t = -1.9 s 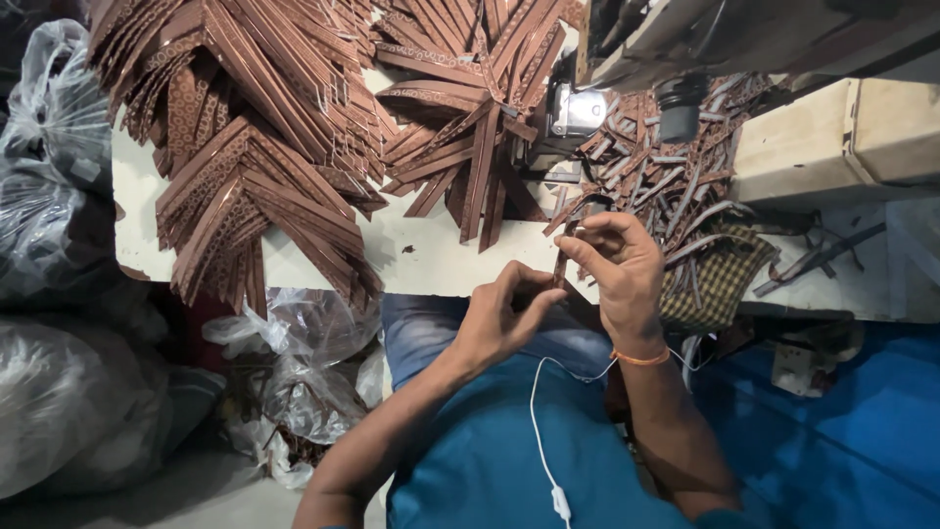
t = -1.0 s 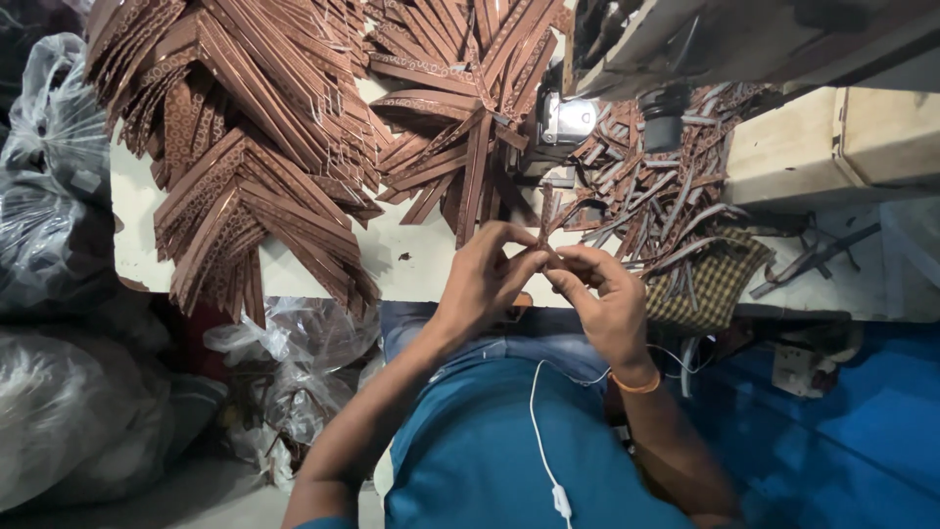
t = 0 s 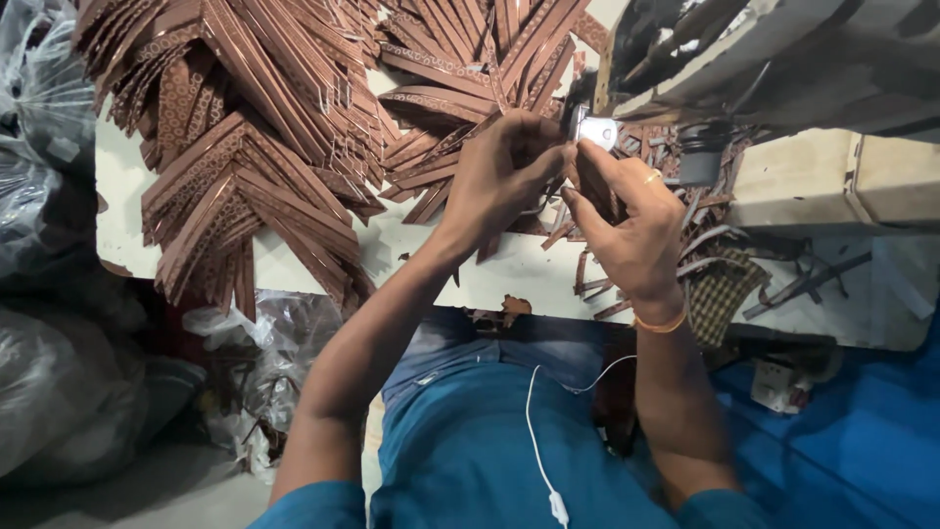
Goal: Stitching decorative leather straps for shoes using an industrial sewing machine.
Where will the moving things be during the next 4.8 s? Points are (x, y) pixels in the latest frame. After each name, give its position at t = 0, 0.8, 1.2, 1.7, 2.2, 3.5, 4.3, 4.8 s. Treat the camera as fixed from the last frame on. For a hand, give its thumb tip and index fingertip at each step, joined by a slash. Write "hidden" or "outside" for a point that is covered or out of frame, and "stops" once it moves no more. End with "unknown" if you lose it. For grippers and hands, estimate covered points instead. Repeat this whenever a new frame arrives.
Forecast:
brown V-shaped leather strap: (570, 154) (570, 150) (569, 151) (571, 146) (578, 134) (561, 140) (558, 101) (564, 101)
left hand: (563, 153)/(551, 137) (551, 144)/(559, 126) (558, 149)/(553, 130) (562, 155)/(551, 131) (568, 156)/(564, 103) (564, 198)/(555, 144) (552, 146)/(556, 110) (562, 115)/(563, 139)
right hand: (571, 191)/(586, 141) (591, 173)/(589, 161) (567, 192)/(566, 183) (570, 196)/(564, 190) (581, 218)/(582, 211) (541, 258)/(544, 239) unknown

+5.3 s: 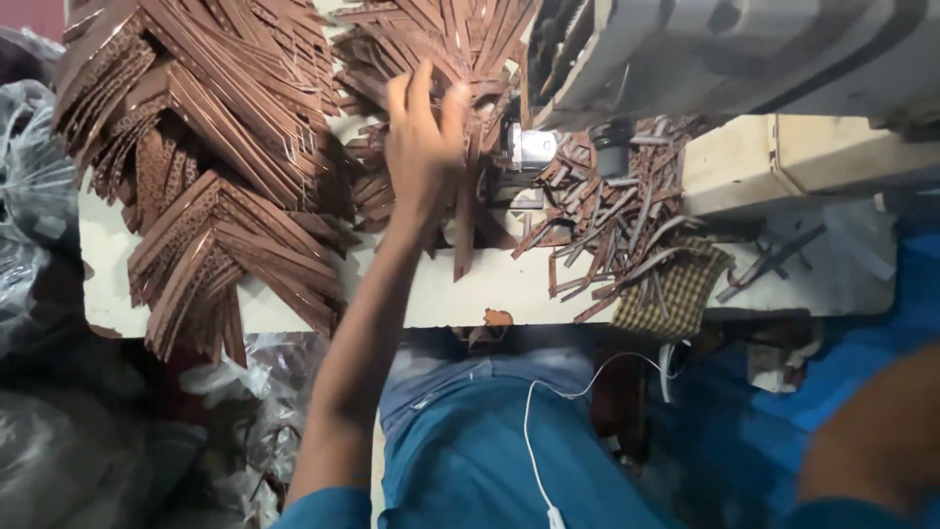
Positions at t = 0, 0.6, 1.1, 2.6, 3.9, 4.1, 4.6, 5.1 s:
brown V-shaped leather strap: (467, 96) (442, 113) stops
brown V-shaped leather strap: hidden hidden hidden (500, 271) (520, 296) (528, 298) (534, 306) (535, 307)
thin brown and grey trim strip: hidden (543, 193) (482, 270) (508, 293) (525, 270) (528, 267) (536, 289) (537, 289)
bunch of stitched brown leather straps: (438, 106) (426, 122) (426, 133) stops
left hand: (460, 100)/(446, 85) (450, 197)/(438, 155) (465, 244)/(474, 236) (497, 283)/(497, 267) (515, 299)/(519, 278) (518, 310)/(527, 291) (528, 316)/(525, 299) (526, 319)/(528, 306)
right hand: (873, 250)/(879, 243) (557, 216)/(553, 207) (494, 288)/(488, 274) (513, 306)/(503, 281) (527, 303)/(523, 289) (533, 282)/(533, 272) (542, 279)/(542, 268) (543, 278)/(549, 260)

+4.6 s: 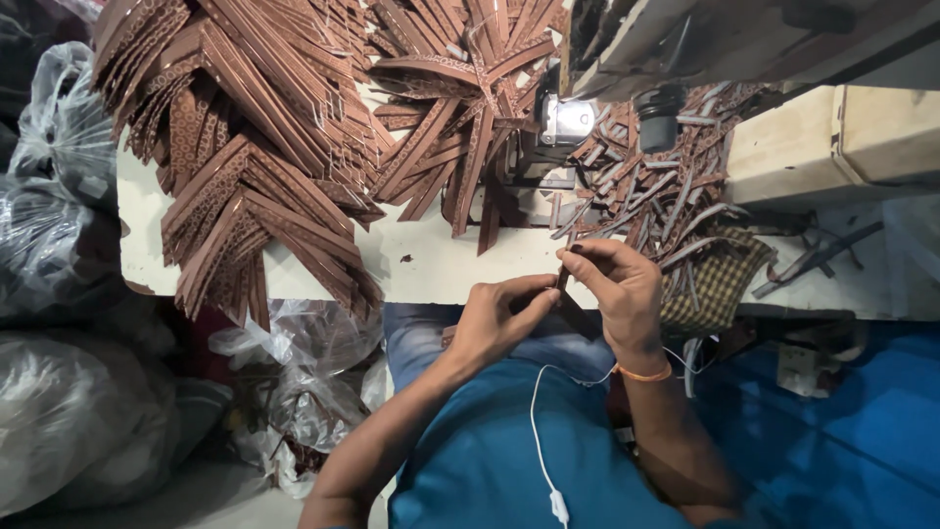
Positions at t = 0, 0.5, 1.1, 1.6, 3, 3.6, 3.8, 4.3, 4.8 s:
brown V-shaped leather strap: (561, 288) (562, 289) (562, 286) (563, 289) (542, 256) (543, 137) (538, 137) (539, 135) (535, 129)
thin brown and grey trim strip: (564, 270) (565, 270) (565, 263) (565, 265) (546, 225) (543, 115) (536, 116) (537, 117) (532, 105)
left hand: (553, 299)/(551, 280) (552, 301)/(555, 288) (560, 304)/(546, 288) (558, 306)/(546, 295) (536, 258)/(524, 243) (537, 138)/(519, 120) (536, 137)/(519, 116) (531, 138)/(511, 120) (517, 134)/(514, 112)
right hand: (571, 261)/(572, 249) (572, 260)/(580, 241) (568, 247)/(585, 235) (569, 245)/(587, 233) (550, 276)/(558, 252) (539, 176)/(552, 128) (536, 174)/(548, 125) (538, 183)/(544, 133) (543, 147)/(546, 132)

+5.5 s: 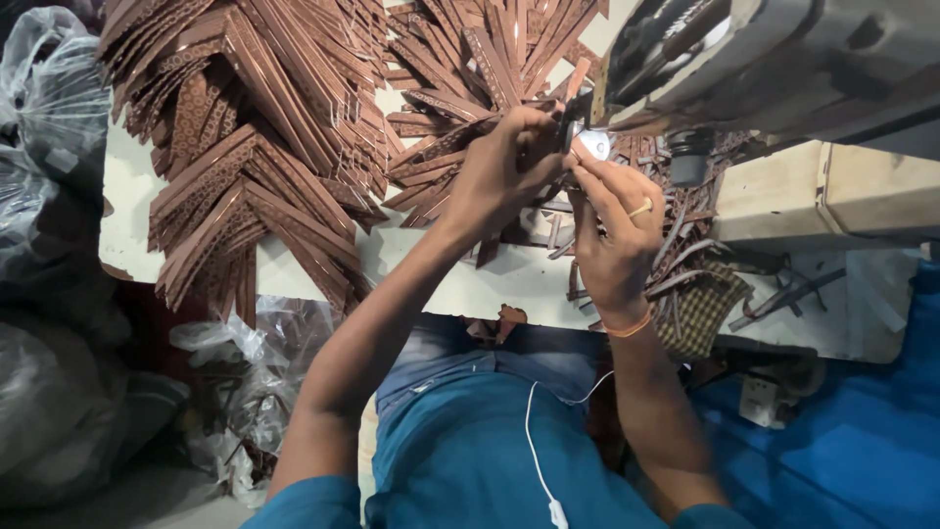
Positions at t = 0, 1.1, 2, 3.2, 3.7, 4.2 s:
brown V-shaped leather strap: (571, 150) (572, 144) (560, 151) (571, 117) (527, 71) (537, 97)
bunch of stitched brown leather straps: (482, 106) (482, 106) (482, 106) (482, 106) (482, 106) (499, 80)
left hand: (559, 160)/(544, 130) (535, 118)/(536, 101) (544, 206)/(554, 175) (563, 123)/(562, 134) (535, 84)/(529, 87) (502, 159)/(505, 101)
right hand: (574, 190)/(577, 169) (567, 201)/(567, 167) (598, 195)/(593, 163) unknown

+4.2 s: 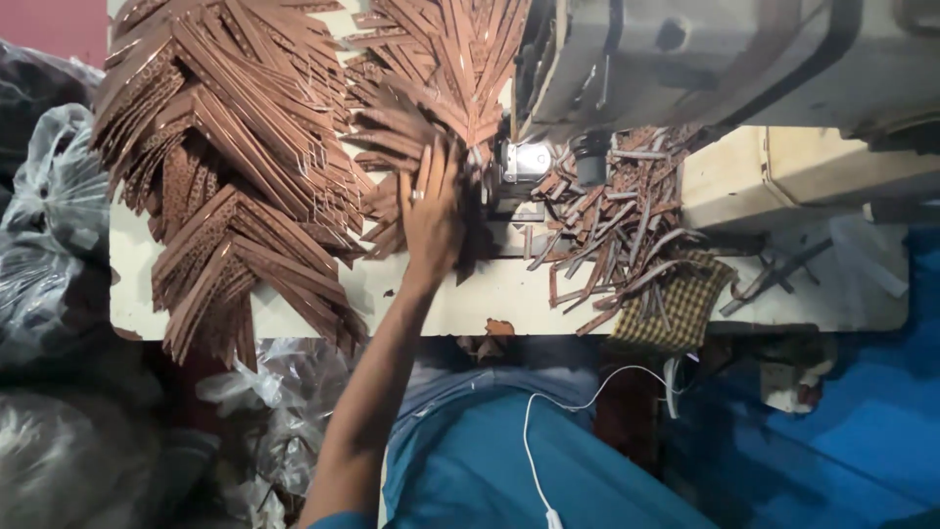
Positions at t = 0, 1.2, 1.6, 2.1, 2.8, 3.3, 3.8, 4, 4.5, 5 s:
brown V-shaped leather strap: hidden hidden hidden (212, 282) (506, 297) (505, 294) (495, 275) (498, 280) (516, 315) (522, 323)
thin brown and grey trim strip: hidden (484, 279) (480, 306) (496, 319) (509, 311) (506, 305) (500, 295) (503, 301) (524, 297) (525, 293)
bunch of stitched brown leather straps: (435, 126) (433, 170) stops
left hand: (457, 194)/(448, 143) (474, 262)/(480, 245) (378, 274)/(384, 259) (230, 278)/(213, 274) (497, 300)/(502, 293) (496, 298)/(503, 290) (491, 280)/(497, 270) (494, 286)/(498, 276) (514, 326)/(525, 305) (518, 335)/(521, 313)
right hand: (878, 302)/(890, 289) (498, 291)/(495, 272) (479, 310)/(472, 306) (496, 311)/(491, 303) (517, 312)/(510, 299) (516, 319)/(508, 302) (515, 337)/(508, 327) (529, 343)/(513, 326) (521, 307)/(522, 304) (525, 303)/(525, 285)

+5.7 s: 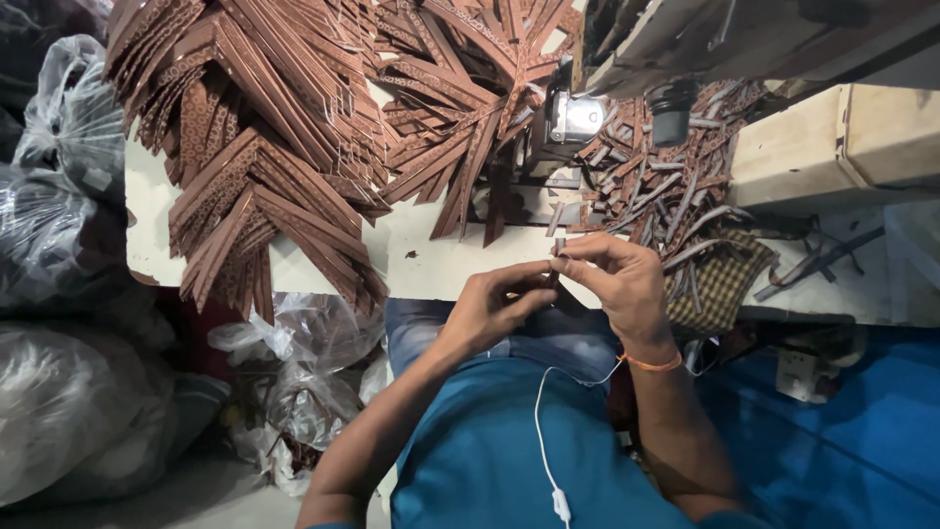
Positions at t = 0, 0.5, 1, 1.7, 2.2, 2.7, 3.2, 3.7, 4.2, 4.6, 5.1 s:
brown V-shaped leather strap: (554, 279) (550, 280) (552, 281) (551, 281) (559, 283) (557, 280) (551, 274) (543, 250) (559, 147) (549, 128) (552, 132)
thin brown and grey trim strip: (558, 256) (553, 262) (555, 267) (554, 265) (565, 256) (561, 252) (559, 246) (553, 217) (563, 118) (551, 105) (552, 108)
left hand: (544, 299)/(556, 268) (538, 290)/(551, 266) (543, 298)/(550, 262) (546, 297)/(548, 262) (552, 298)/(541, 286) (553, 297)/(538, 286) (548, 285)/(533, 279) (544, 254)/(525, 240) (561, 150)/(533, 131) (550, 130)/(537, 116) (547, 126)/(533, 112)
right hand: (562, 266)/(563, 254) (566, 262)/(564, 250) (567, 263)/(575, 245) (568, 257)/(564, 243) (583, 228)/(588, 213) (577, 223)/(584, 211) (576, 223)/(585, 207) (561, 259)/(560, 249) (559, 191)/(573, 145) (550, 167)/(556, 119) (549, 171)/(558, 126)

